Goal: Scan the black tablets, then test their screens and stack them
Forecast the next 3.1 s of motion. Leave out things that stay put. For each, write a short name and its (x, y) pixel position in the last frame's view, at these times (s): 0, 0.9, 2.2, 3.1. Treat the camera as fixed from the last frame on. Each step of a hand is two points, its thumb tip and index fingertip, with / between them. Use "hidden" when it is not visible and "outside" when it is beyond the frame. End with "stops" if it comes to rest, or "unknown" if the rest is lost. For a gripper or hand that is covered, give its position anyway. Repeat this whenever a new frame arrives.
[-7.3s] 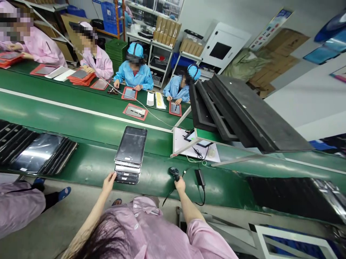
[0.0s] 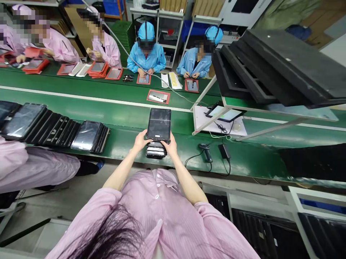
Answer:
stack of black tablets: (159, 126) (159, 128) (159, 132) (160, 134)
left hand: (151, 140)/(150, 130) (152, 145)/(150, 132) (153, 151)/(149, 137) unknown
right hand: (162, 140)/(168, 130) (161, 145)/(168, 132) (160, 151)/(165, 139) (159, 155)/(165, 144)

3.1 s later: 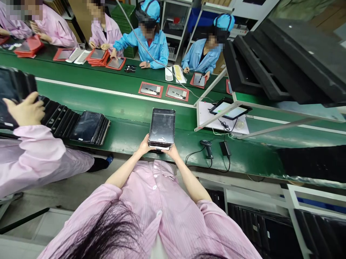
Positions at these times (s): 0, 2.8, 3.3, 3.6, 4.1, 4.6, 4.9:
stack of black tablets: (162, 129) (188, 142) (188, 142) (188, 139) stops
stack of black tablets: (157, 144) (157, 144) (157, 144) (157, 144) (160, 137) stops
right hand: (161, 150)/(167, 139) (199, 138)/(194, 143) (201, 139)/(200, 140) (192, 141)/(190, 140) (163, 151)/(169, 140) (163, 152)/(169, 141) (164, 152)/(169, 144)

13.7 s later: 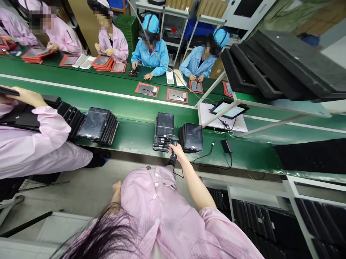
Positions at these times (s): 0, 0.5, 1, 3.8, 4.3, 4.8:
black handheld barcode scanner: (173, 144) (171, 149) (170, 150) (173, 154) (216, 145) (211, 142)
right hand: (168, 144)/(171, 145) (166, 148)/(170, 148) (164, 148)/(168, 148) (169, 156)/(172, 157) (214, 147)/(215, 146) (212, 143)/(215, 142)

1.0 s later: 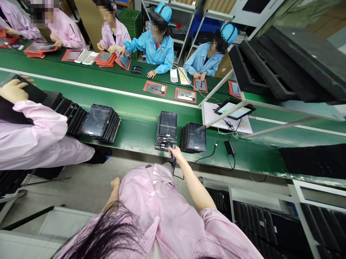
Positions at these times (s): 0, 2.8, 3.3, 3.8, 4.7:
black handheld barcode scanner: (172, 150) (175, 154) (220, 146) (214, 142) (214, 142)
right hand: (167, 147)/(170, 147) (172, 156)/(174, 157) (218, 147)/(218, 147) (216, 144)/(219, 143) (170, 141)/(174, 133)

